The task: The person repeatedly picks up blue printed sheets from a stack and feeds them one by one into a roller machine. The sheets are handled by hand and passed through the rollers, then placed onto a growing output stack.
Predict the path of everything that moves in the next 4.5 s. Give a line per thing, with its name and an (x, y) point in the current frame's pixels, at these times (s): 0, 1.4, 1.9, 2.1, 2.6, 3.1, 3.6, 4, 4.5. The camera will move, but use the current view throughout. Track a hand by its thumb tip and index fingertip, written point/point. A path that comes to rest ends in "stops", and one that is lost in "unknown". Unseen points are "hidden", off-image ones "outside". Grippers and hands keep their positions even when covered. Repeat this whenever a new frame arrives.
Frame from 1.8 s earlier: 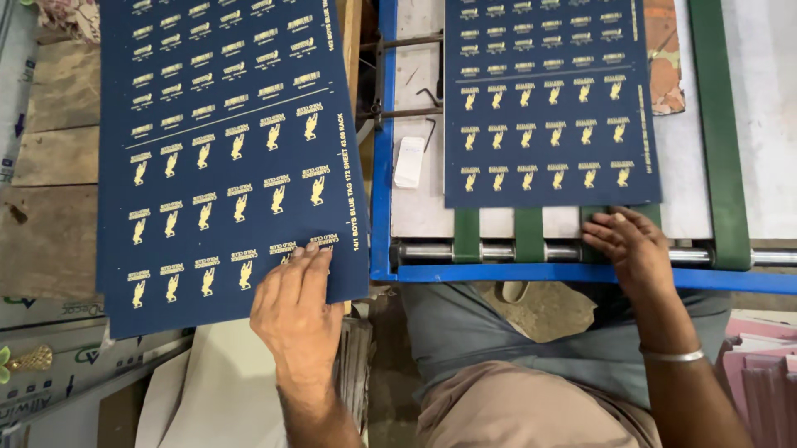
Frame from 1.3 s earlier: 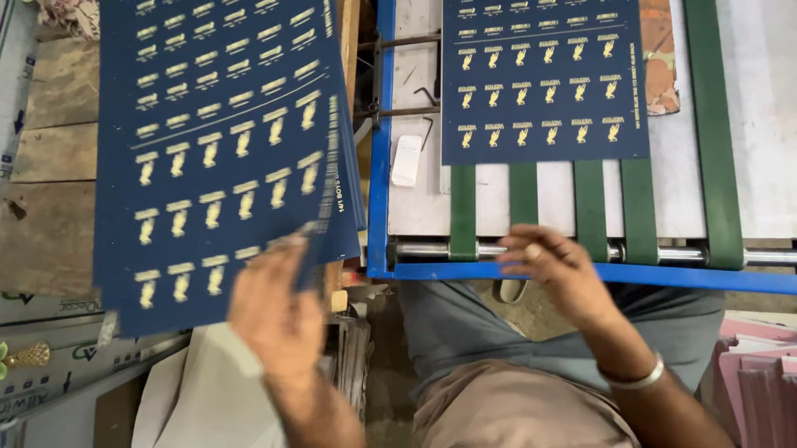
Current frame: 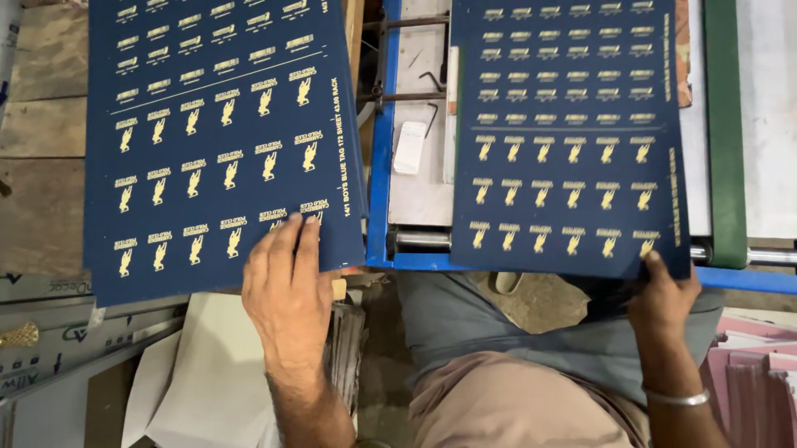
blue printed sheet: (568, 124) (549, 75) (549, 75) (549, 75) (549, 75) (549, 75) hidden hidden hidden
blue printed sheet: (218, 112) (215, 119) (397, 127) (475, 121) (576, 107) (559, 161) (557, 123) (557, 96) (571, 76)
left hand: (338, 259)/(313, 222) (301, 262)/(290, 220) (467, 301)/(441, 246) (373, 262)/(343, 221) (333, 250)/(328, 221) (321, 255)/(324, 216) (338, 250)/(325, 224) (335, 253)/(324, 227) (302, 266)/(296, 224)
right hand: (649, 253)/(658, 240) (595, 234)/(587, 220) (540, 232)/(538, 203) (607, 210)/(620, 182) (654, 224)/(675, 208) (629, 295)/(639, 277) (631, 241)/(642, 225) (623, 214)/(617, 212) (557, 255)/(543, 236)

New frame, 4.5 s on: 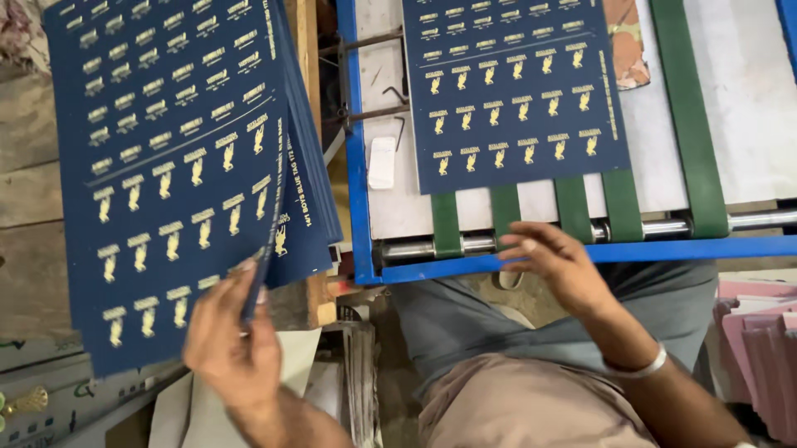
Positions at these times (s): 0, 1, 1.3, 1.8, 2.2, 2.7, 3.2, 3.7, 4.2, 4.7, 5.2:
blue printed sheet: (174, 162) (515, 91) (524, 111) (509, 151) (499, 120) (470, 76) (470, 76) (470, 76) (470, 76) (470, 76) hidden
blue printed sheet: hidden (150, 155) (150, 155) (150, 155) (150, 155) (150, 155) (191, 181) (325, 145) (524, 105) (512, 161) (484, 124)
left hand: (264, 300)/(249, 260) (291, 277)/(274, 239) (292, 276)/(279, 250) (285, 286)/(276, 245) (294, 275)/(280, 251) (295, 288)/(280, 253) (344, 287)/(341, 248) (387, 299)/(351, 256) (298, 269)/(278, 239) (289, 271)/(270, 240) (293, 280)/(280, 251)
right hand: (527, 245)/(513, 228) (628, 181)/(640, 162) (634, 217)/(642, 200) (620, 266)/(628, 248) (610, 214)/(614, 202) (607, 208)/(600, 197) (492, 273)/(467, 245) (534, 210)/(532, 188) (633, 201)/(648, 183) (620, 276)/(627, 264) (606, 224)/(611, 211)

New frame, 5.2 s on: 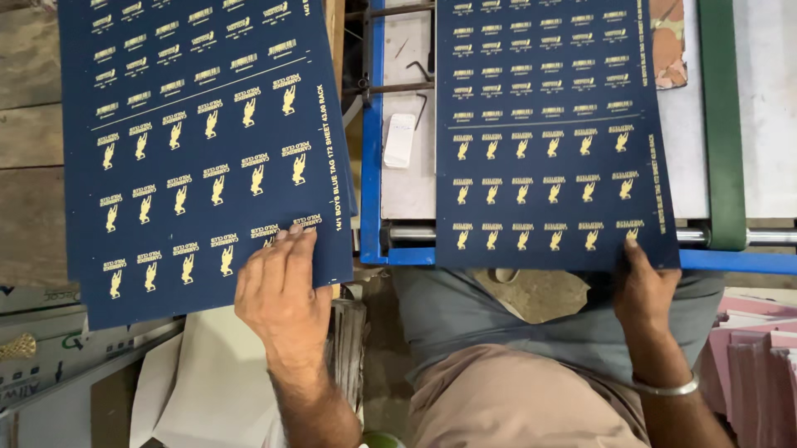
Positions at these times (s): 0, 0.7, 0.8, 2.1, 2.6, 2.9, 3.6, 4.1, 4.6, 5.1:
blue printed sheet: (548, 122) outside outside outside outside outside outside hidden hidden hidden
blue printed sheet: (202, 124) (197, 124) (196, 128) (582, 119) (548, 166) (547, 142) outside stops
blue printed sheet: hidden hidden hidden (194, 105) (194, 105) (194, 105) (194, 105) (266, 131) (490, 106) (573, 153)
left hand: (318, 261)/(310, 230) (298, 273)/(284, 234) (266, 268)/(253, 233) (310, 248)/(304, 215) (321, 250)/(297, 212) (326, 248)/(299, 223) (314, 279)/(301, 229) (391, 276)/(385, 229) (423, 330)/(390, 281) (300, 241)/(281, 210)
right hand: (631, 239)/(638, 227) (611, 237)/(599, 226) (598, 241)/(584, 229) (647, 244)/(675, 230) (618, 293)/(632, 275) (619, 260)/(637, 240) (611, 241)/(602, 229) (532, 287)/(511, 255) (621, 235)/(628, 215) (652, 270)/(662, 257)

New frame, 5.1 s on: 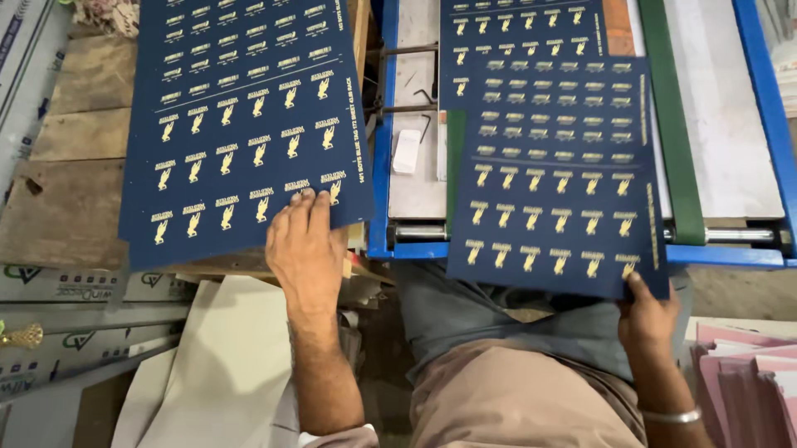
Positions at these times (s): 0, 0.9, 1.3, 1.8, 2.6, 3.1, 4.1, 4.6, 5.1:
blue printed sheet: (558, 168) (554, 119) (567, 97) outside outside outside outside outside hidden
blue printed sheet: (249, 106) (249, 106) (249, 106) (249, 106) (258, 40) (394, 45) (517, 113) (512, 74) outside
left hand: (335, 224)/(323, 194) (328, 244)/(329, 200) (332, 248)/(327, 205) (333, 257)/(324, 217) (311, 226)/(306, 195) (404, 247)/(381, 207) (318, 229)/(315, 193) (313, 235)/(316, 199) (315, 246)/(314, 203)
right hand: (633, 275)/(641, 264) (619, 254)/(621, 248) (610, 231)/(599, 234) (603, 240)/(587, 242) (545, 228)/(530, 224) (550, 190)/(547, 182) (607, 251)/(610, 244) (596, 196)/(609, 192) (581, 209)/(573, 204)

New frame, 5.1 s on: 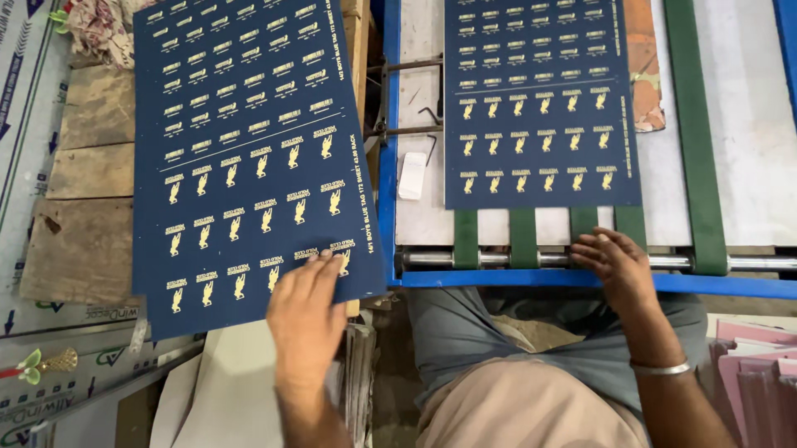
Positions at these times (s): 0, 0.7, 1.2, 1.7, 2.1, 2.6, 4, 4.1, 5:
blue printed sheet: (252, 147) (381, 156) (562, 126) (546, 189) (543, 167) (542, 126) (480, 49) (474, 41) (474, 41)
blue printed sheet: hidden (249, 143) (249, 143) (249, 143) (249, 143) (249, 143) (545, 133) (559, 143) (540, 185)
left hand: (336, 298)/(334, 257) (452, 303)/(427, 260) (345, 264)/(335, 236) (353, 275)/(331, 237) (352, 274)/(334, 242) (348, 278)/(333, 244) (340, 232)/(320, 207) (337, 226)/(320, 209) (349, 274)/(338, 246)
right hand: (603, 236)/(594, 228) (538, 237)/(531, 226) (649, 225)/(662, 214) (630, 299)/(635, 291) (621, 270)/(627, 259) (608, 228)/(608, 220) (660, 229)/(679, 212) (665, 237)/(684, 220) (624, 295)/(625, 287)

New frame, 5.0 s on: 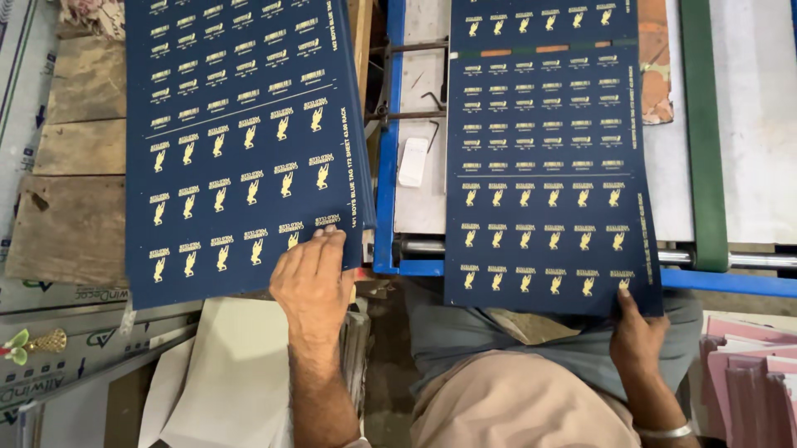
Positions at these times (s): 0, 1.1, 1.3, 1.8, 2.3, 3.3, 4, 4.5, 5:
blue printed sheet: (548, 177) (541, 72) (541, 72) (541, 72) (541, 72) (541, 72) hidden hidden hidden
blue printed sheet: (239, 124) (232, 123) (227, 122) (339, 144) (521, 122) (553, 152) (538, 68) stops
blue printed sheet: hidden hidden hidden (236, 119) (236, 119) (236, 119) (236, 119) (236, 119) (365, 133)
left hand: (350, 262)/(339, 233) (310, 264)/(308, 230) (294, 249)/(289, 222) (496, 303)/(477, 253) (345, 248)/(328, 214) (342, 261)/(335, 232) (344, 267)/(338, 233) (302, 258)/(301, 225) (495, 303)/(477, 254)
right hand: (624, 292)/(625, 284) (595, 255)/(584, 247) (574, 249)/(560, 239) (502, 247)/(488, 238) (638, 214)/(646, 199) (631, 265)/(637, 253) (622, 228)/(617, 222) (574, 237)/(562, 225) (502, 249)/(492, 230)

